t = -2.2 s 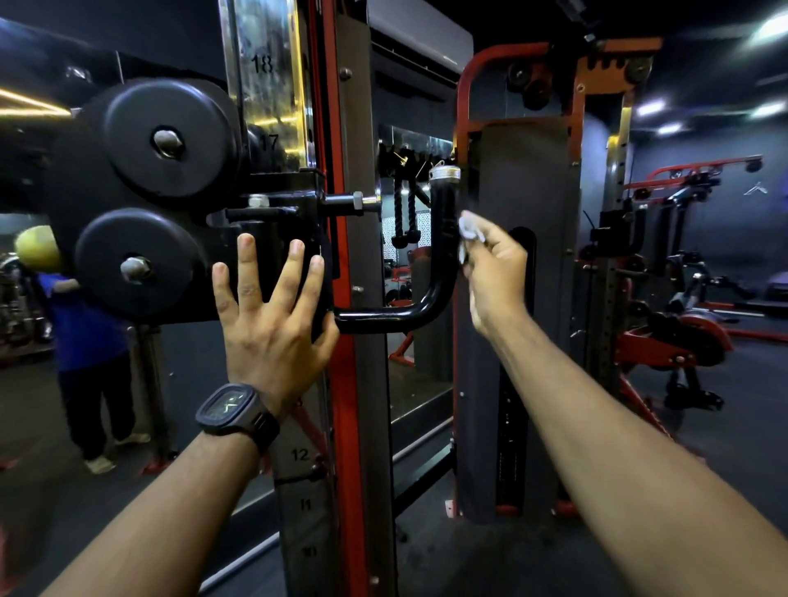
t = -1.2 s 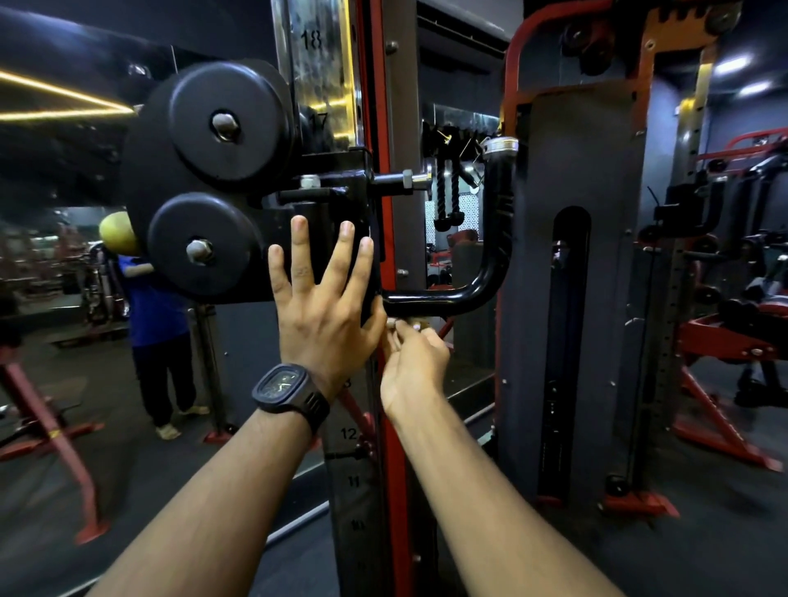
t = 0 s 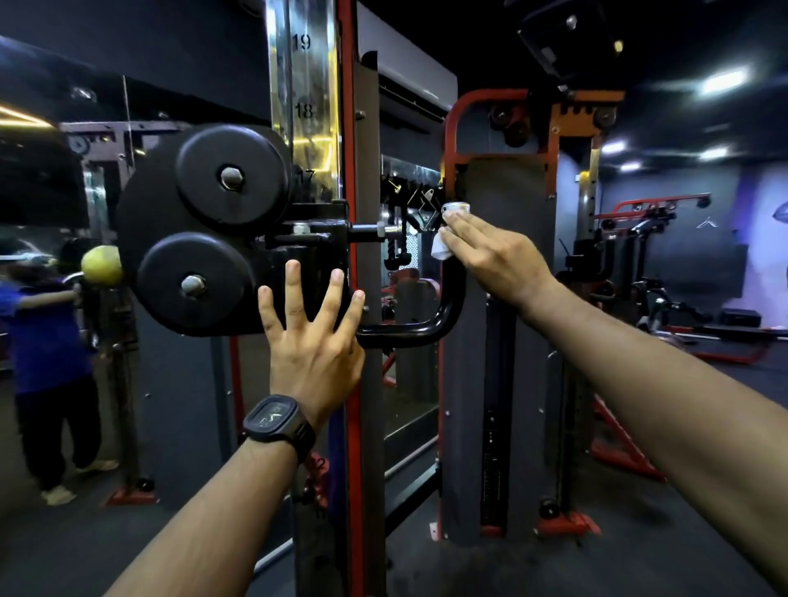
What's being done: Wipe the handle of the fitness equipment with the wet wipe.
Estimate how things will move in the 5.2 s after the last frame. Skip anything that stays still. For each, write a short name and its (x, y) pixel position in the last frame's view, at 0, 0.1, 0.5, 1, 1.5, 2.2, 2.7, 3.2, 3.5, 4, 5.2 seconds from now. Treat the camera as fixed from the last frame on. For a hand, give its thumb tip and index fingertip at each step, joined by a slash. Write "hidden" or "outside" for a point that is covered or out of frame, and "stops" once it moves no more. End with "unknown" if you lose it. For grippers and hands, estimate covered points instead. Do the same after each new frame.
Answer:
white wet wipe: (446, 236) (457, 249) (544, 326) (716, 372) (664, 335) (624, 293) (598, 286) (587, 274) (586, 274) (589, 276) (603, 244)
left hand: (345, 329)/(351, 289) (358, 336)/(361, 292) (489, 387)/(494, 343) (639, 402)/(628, 362) (614, 351)/(606, 328) (594, 300)/(589, 287) (579, 289)/(575, 275) (582, 281)/(578, 270) stops
right hand: (467, 238)/(451, 231) (476, 250)/(464, 239) (567, 338)/(553, 326) (731, 375)/(713, 374) (670, 332)/(662, 337) (629, 293)/(624, 290) (601, 286)/(601, 282) (591, 283)/(592, 279) (589, 281)/(591, 278) (592, 277)/(595, 276) (614, 255)/(607, 245)

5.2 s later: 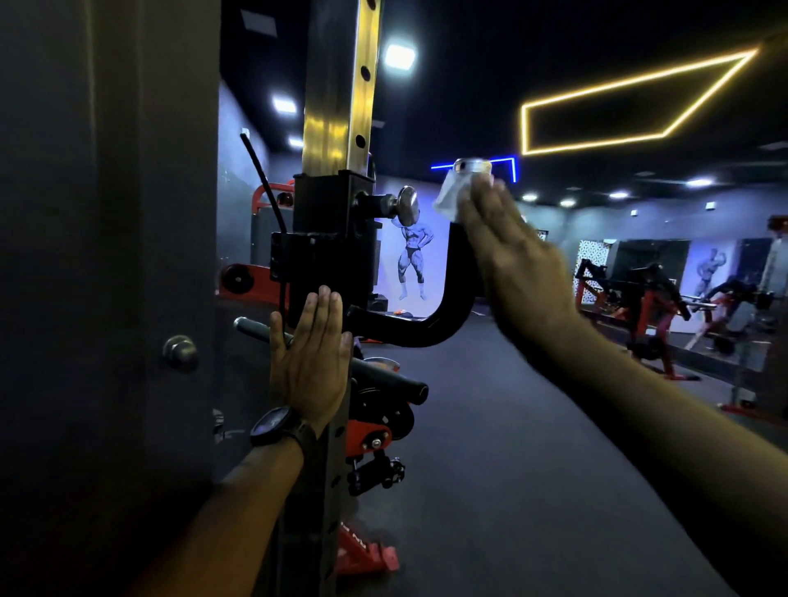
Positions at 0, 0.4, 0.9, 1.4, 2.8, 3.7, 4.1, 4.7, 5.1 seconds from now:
white wet wipe: (457, 192) (472, 219) (447, 297) (409, 353) (368, 308) (419, 237) (444, 202) (418, 278) (404, 321)
right hand: (498, 248)/(474, 202) (475, 252)/(475, 213) (448, 337)/(463, 289) (392, 346)/(392, 337) (374, 333)/(384, 316) (460, 259)/(465, 265) (462, 244)/(474, 250) (392, 326)/(401, 325) (370, 342)/(370, 320)

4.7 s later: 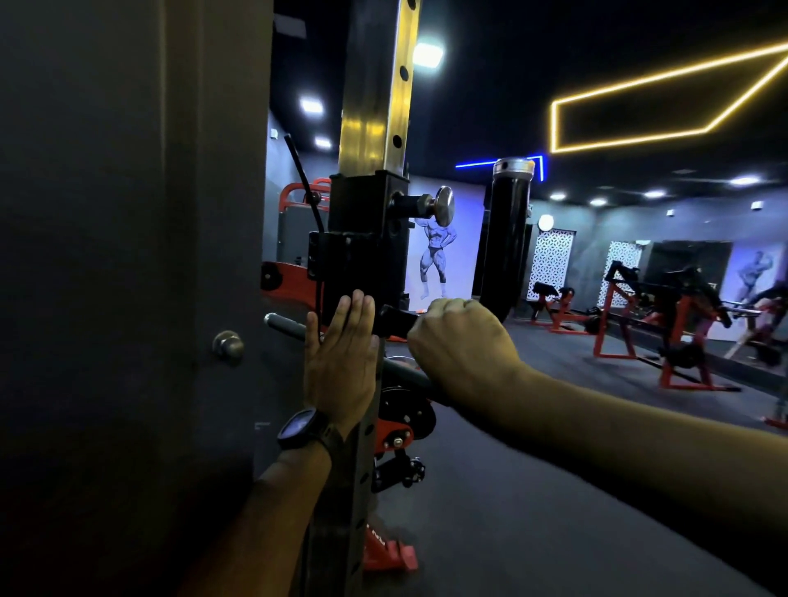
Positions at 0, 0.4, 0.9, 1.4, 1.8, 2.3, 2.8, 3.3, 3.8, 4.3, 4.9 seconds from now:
white wet wipe: (455, 278) (438, 321) (420, 366) (446, 357) (468, 348) (497, 337) (514, 295) (538, 231) (530, 214) (488, 305) (395, 340)
left hand: (370, 334)/(361, 293) (374, 339)/(362, 290) (368, 336)/(360, 292) (370, 333)/(362, 293) (369, 333)/(360, 291) (370, 333)/(359, 291) (369, 332)/(359, 291) (369, 335)/(360, 292) (369, 336)/(360, 293) (369, 335)/(361, 292) (366, 354)/(360, 310)
right hand: (428, 326)/(436, 325) (403, 341)/(404, 319) (431, 362)/(419, 362) unknown

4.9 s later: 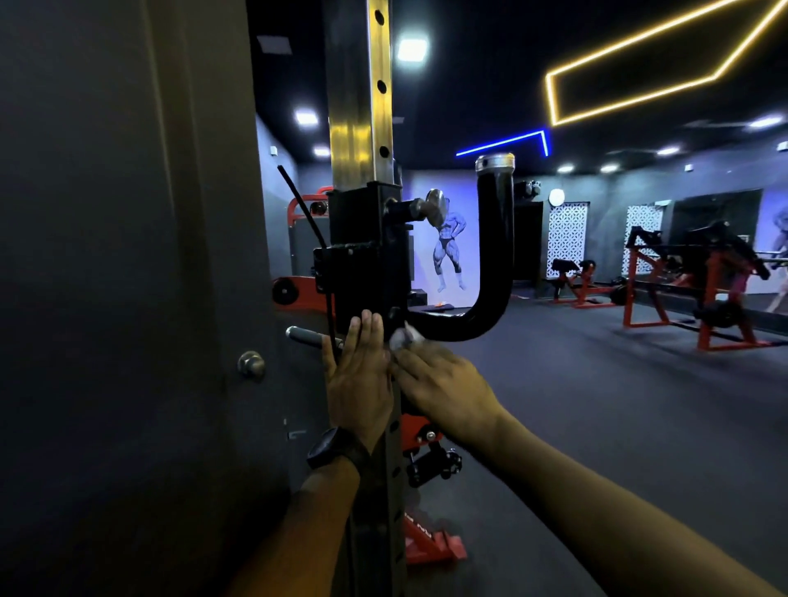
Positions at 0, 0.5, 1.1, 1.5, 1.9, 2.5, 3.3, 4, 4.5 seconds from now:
white wet wipe: (405, 338) (540, 451) (528, 409) (479, 351) (463, 374) (434, 364) (392, 365) (387, 363) (376, 372)
black straight cable bar: (355, 351) (355, 351) (355, 351) (355, 351) (356, 352) (342, 350) (318, 355) (312, 355) (300, 359)
left hand: (380, 355)/(369, 315) (470, 438)/(443, 395) (490, 411)/(454, 383) (479, 378)/(448, 360) (473, 396)/(455, 382) (464, 399)/(449, 391) (446, 414)/(436, 408) (449, 414)/(440, 409) (446, 415)/(434, 411)
right hand: (414, 387)/(401, 367) (535, 422)/(535, 429) (525, 406)/(524, 398) (484, 360)/(480, 347) (472, 387)/(462, 374) (443, 375)/(432, 369) (400, 373)/(392, 369) (396, 368)/(386, 370) (375, 368)/(373, 371)

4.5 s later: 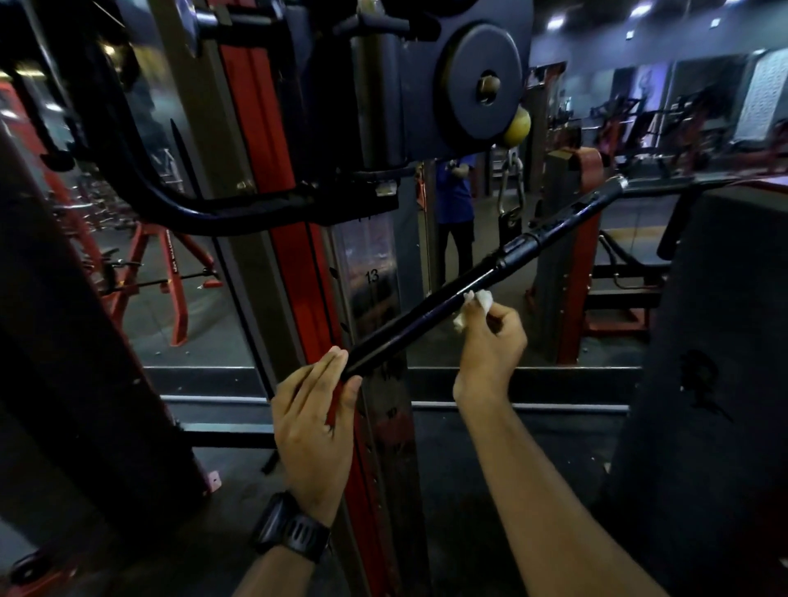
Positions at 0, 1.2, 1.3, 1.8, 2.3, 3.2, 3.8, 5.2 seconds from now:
white wet wipe: (474, 306) (391, 366) (398, 360) (395, 341) (382, 339) (438, 298) (495, 282) (399, 351)
black straight cable bar: (515, 252) (518, 256) (519, 256) (525, 259) (535, 257) (536, 254) (538, 254) (542, 260)
left hand: (355, 382)/(338, 352) (346, 386)/(330, 352) (346, 383)/(330, 350) (345, 387)/(331, 352) (358, 393)/(345, 362) (361, 392)/(344, 362) (365, 397)/(347, 366) (357, 397)/(344, 365)
right hand: (472, 299)/(474, 304) (394, 353)/(388, 345) (389, 357)/(383, 349) (399, 354)/(392, 332) (375, 376)/(357, 346) (456, 324)/(440, 297) (495, 307)/(495, 284) (389, 374)/(381, 356)

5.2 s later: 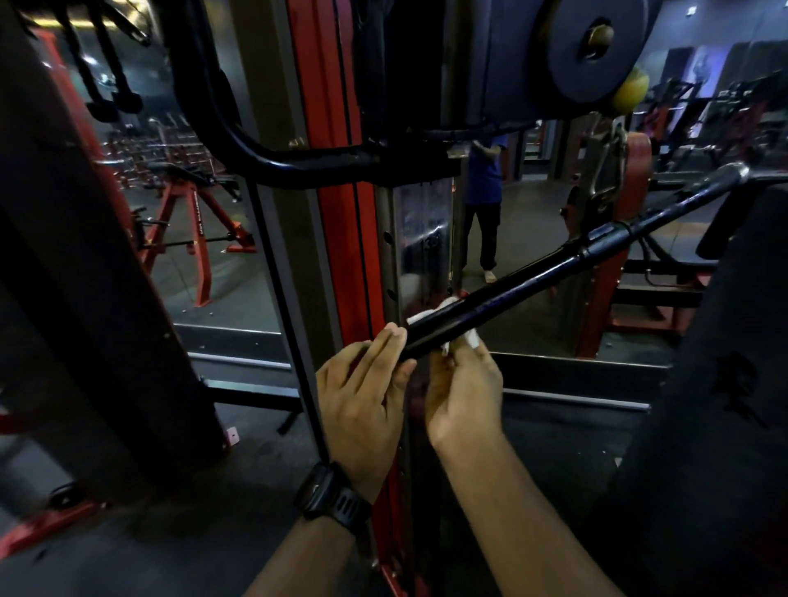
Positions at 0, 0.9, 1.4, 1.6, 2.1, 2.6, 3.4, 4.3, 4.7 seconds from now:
white wet wipe: (449, 322) (454, 298) (567, 262) (606, 252) (652, 239) (636, 224) (578, 220) (594, 214) (607, 224)
black straight cable bar: (601, 243) (594, 236) (586, 244) (579, 249) (599, 251) (566, 246) (544, 238) (536, 239) (537, 243)
left hand: (409, 363)/(397, 330) (404, 359)/(393, 331) (396, 316)/(406, 284) (495, 319)/(507, 280) (624, 267)/(619, 231) (585, 256)/(579, 233) (559, 252)/(559, 228) (557, 250)/(564, 222) (561, 250)/(568, 224)
right hand: (438, 344)/(430, 326) (486, 326)/(475, 287) (571, 284)/(568, 257) (613, 277)/(616, 251) (651, 257)/(647, 231) (637, 247)/(636, 216) (579, 268)/(579, 228) (608, 225)/(593, 208) (615, 244)/(610, 219)

